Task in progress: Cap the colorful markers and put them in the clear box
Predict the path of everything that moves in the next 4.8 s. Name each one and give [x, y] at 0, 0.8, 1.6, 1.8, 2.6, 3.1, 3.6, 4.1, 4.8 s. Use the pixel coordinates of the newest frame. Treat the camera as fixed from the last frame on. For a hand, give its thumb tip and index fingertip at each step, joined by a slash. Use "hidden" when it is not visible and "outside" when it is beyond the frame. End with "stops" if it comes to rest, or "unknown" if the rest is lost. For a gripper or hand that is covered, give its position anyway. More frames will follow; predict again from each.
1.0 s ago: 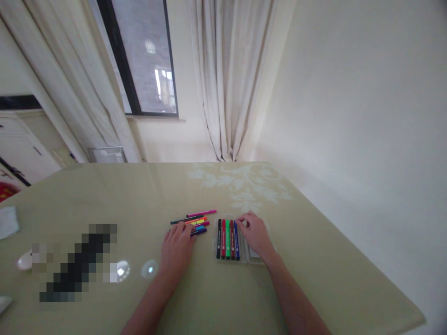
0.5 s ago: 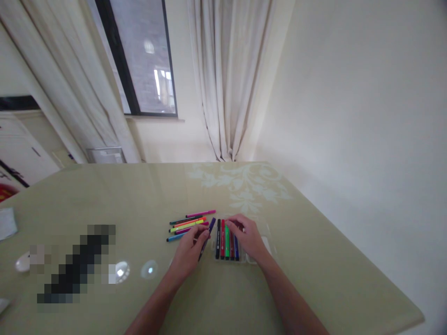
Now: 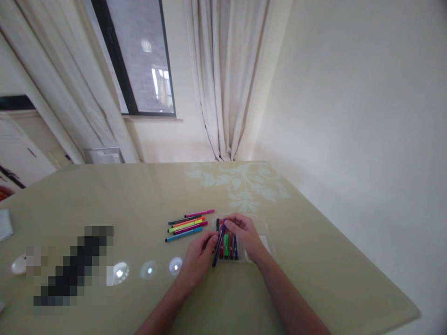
dark purple marker: [219, 243] [235, 239] [230, 239] stops
light blue marker: [184, 234] [184, 234] [184, 234] [188, 234] [222, 231] [240, 234] [236, 242] stops
left hand: [219, 237]/[223, 237] [222, 259]/[238, 247] [189, 233]/[192, 229] [186, 233]/[187, 233] [217, 236]/[222, 229] [230, 262]/[234, 242] [230, 262]/[237, 249] [216, 242]/[220, 235] [186, 230]/[186, 230]
right hand: [226, 221]/[224, 221] [236, 222]/[234, 220] [240, 223]/[236, 222] [238, 224]/[234, 222] [227, 220]/[225, 218] [242, 215]/[240, 213] [236, 227]/[234, 223] [237, 224]/[234, 225] [238, 222]/[235, 224]

